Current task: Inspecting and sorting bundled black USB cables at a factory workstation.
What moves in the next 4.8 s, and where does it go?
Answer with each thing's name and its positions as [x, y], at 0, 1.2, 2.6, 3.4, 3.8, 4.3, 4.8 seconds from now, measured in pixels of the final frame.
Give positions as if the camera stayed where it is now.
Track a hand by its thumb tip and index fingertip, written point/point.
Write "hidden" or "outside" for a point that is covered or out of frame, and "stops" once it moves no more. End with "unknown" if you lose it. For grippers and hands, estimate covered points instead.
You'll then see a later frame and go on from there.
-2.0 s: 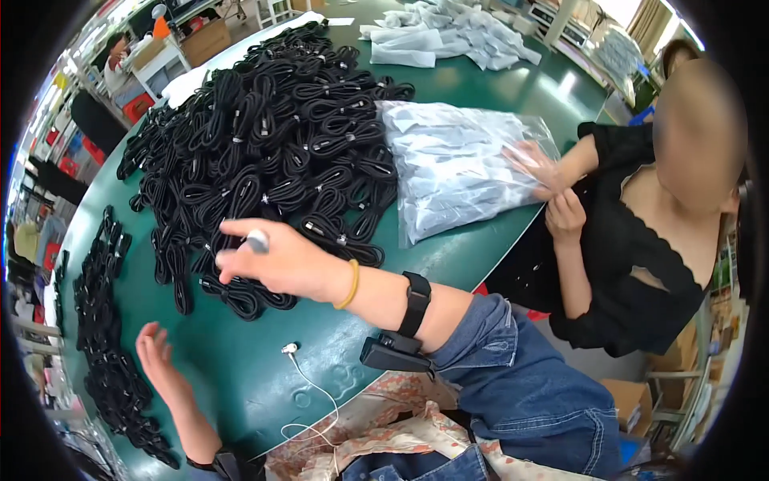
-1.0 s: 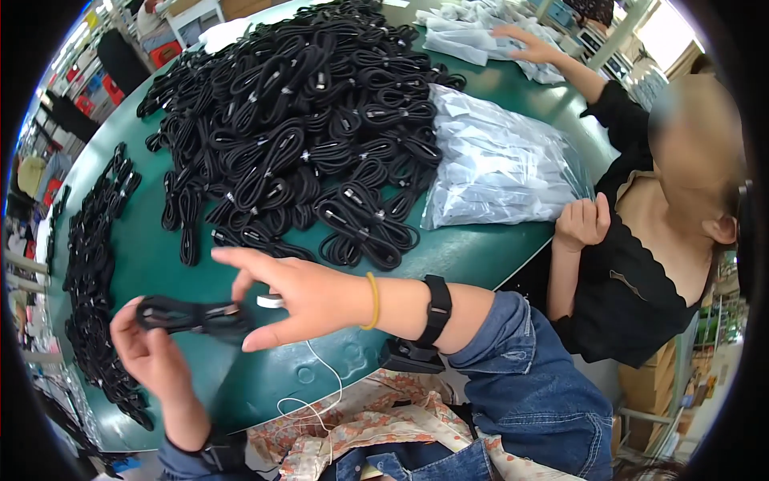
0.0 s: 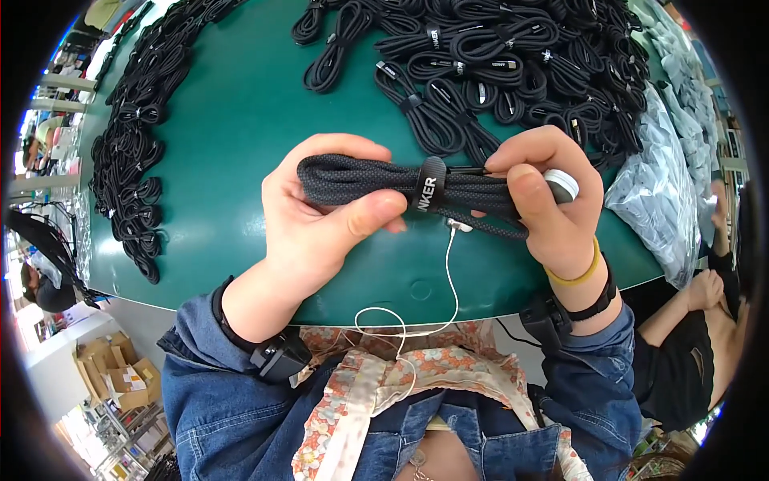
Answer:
small grey tool with white tip: [558, 186] [551, 193] [502, 121] [507, 159] [548, 200] [565, 202] [564, 191]
bundled black USB cable: [423, 188] [414, 152] hidden hidden hidden hidden hidden
bundled black USB cable: hidden hidden [123, 132] [407, 166] [422, 177] [417, 187] [431, 211]
left hand: [387, 224]/[380, 158] [378, 167]/[372, 91] [141, 119]/[132, 108] [352, 198]/[345, 157] [391, 223]/[369, 117] [393, 236]/[357, 154] [421, 254]/[371, 200]
right hand: [494, 190]/[497, 154] [488, 186]/[500, 128] [488, 119]/[474, 112] [476, 178]/[441, 150] [491, 211]/[480, 136] [498, 207]/[495, 132] [516, 188]/[498, 166]

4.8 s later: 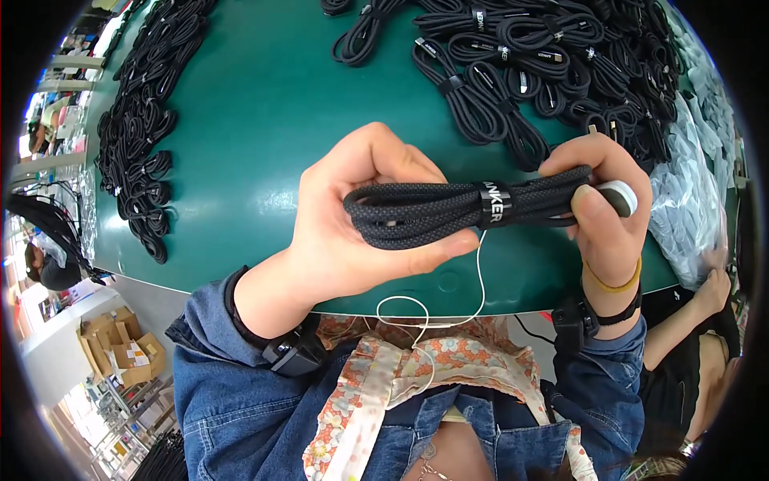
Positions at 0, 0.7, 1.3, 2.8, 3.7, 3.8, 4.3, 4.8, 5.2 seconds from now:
small grey tool with white tip: [615, 198] [620, 174] [609, 217] hidden [646, 161] [628, 159] [607, 170] [590, 180] [615, 209]
bundled black USB cable: [483, 204] [495, 193] [480, 186] [495, 203] hidden hidden hidden hidden hidden
bundled black USB cable: hidden hidden hidden hidden hidden hidden [150, 100] [369, 168] [479, 143]
left hand: [471, 250]/[420, 188] [458, 266]/[434, 100] [470, 241]/[408, 85] [469, 248]/[442, 128] [250, 97]/[242, 74] [222, 95]/[202, 74] [160, 94]/[148, 92] [278, 104]/[272, 83] [406, 163]/[388, 75]
right hand: [569, 189]/[551, 162] [589, 162]/[555, 183] [558, 237]/[547, 138] [590, 183]/[542, 200] [691, 125]/[652, 64] [679, 120]/[637, 56] [650, 125]/[607, 64] [556, 175]/[536, 95] [563, 219]/[571, 116]

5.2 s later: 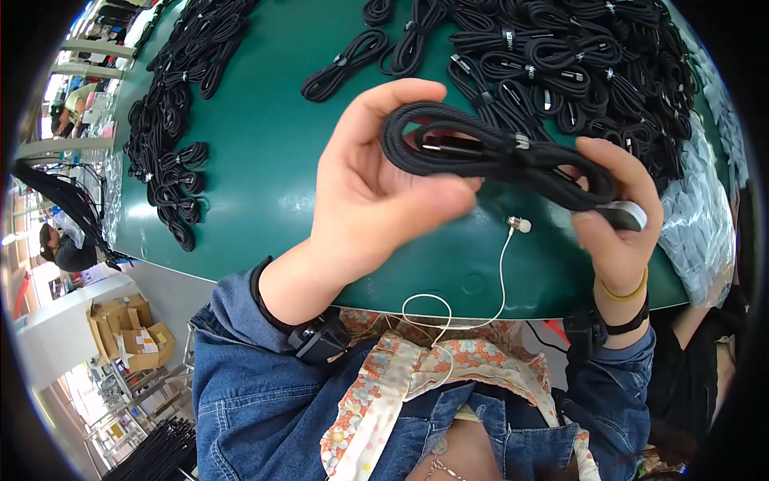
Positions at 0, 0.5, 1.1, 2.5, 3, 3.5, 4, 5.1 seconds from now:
small grey tool with white tip: [624, 216] [627, 217] [638, 176] [628, 182] [624, 178] [669, 186] [729, 226] [484, 467]
bundled black USB cable: [507, 154] [525, 188] [520, 182] hidden hidden hidden hidden hidden
bundled black USB cable: [344, 64] [344, 64] [344, 64] [512, 190] [505, 198] [684, 80] hidden outside
left hand: [446, 167]/[432, 90] [463, 244]/[440, 132] [396, 107]/[396, 123] [418, 175]/[466, 183] [398, 161]/[460, 203] [401, 90]/[446, 88] [424, 151]/[430, 123] [259, 463]/[317, 441]
right hand: [577, 225]/[586, 132] [593, 224]/[587, 134] [619, 169]/[580, 136] [616, 162]/[565, 197] [611, 160]/[568, 205] [702, 135]/[667, 111] [718, 191]/[721, 160] [468, 414]/[471, 436]

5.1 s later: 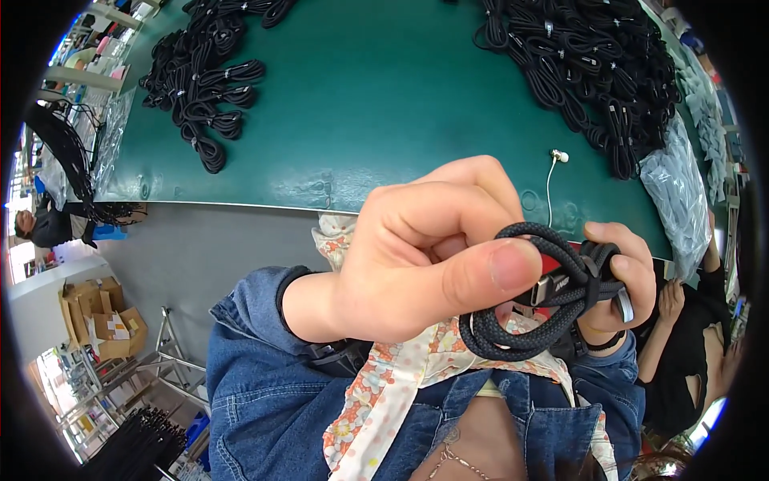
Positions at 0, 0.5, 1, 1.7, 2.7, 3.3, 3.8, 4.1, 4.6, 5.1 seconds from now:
small grey tool with white tip: [622, 303] [642, 287] [655, 124] [621, 200] [624, 209] [639, 119] [649, 131] [621, 125] [613, 116] [616, 124]
bundled black USB cable: [555, 289] [597, 206] hidden hidden hidden hidden hidden hidden hidden hidden
bundled black USB cable: hidden hidden hidden hidden outside [568, 84] [583, 103] [558, 90] [561, 125] [545, 82]
left hand: [511, 264]/[504, 278] [481, 164]/[513, 167] [362, 139]/[370, 120] [361, 42]/outside outside [560, 96]/[538, 43] [561, 148]/[565, 61] [560, 123]/[545, 65] [561, 144]/[555, 105] [519, 50]/[523, 69]
right hand: [584, 270]/[614, 254] [625, 229]/[649, 224] [649, 108]/[655, 94] [614, 186]/[623, 165] [623, 189]/[623, 175] [599, 121]/[606, 59] [607, 130]/[625, 81] [592, 133]/[600, 77] [588, 141]/[584, 120] [595, 135]/[582, 101]

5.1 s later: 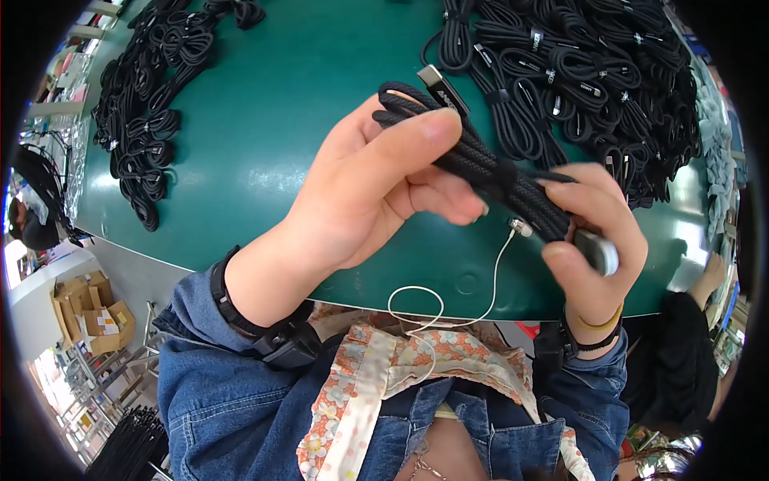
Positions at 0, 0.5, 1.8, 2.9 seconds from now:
small grey tool with white tip: [596, 251] [641, 194] [529, 224] [598, 291]
bundled black USB cable: [490, 171] [531, 177] [448, 181] [474, 229]
left hand: [442, 122]/[460, 137] [397, 108]/[435, 149] [318, 99]/[379, 129] [446, 321]/[460, 198]
right hand: [549, 273]/[556, 190] [611, 193]/[592, 130] [487, 221]/[518, 146] [523, 300]/[584, 209]

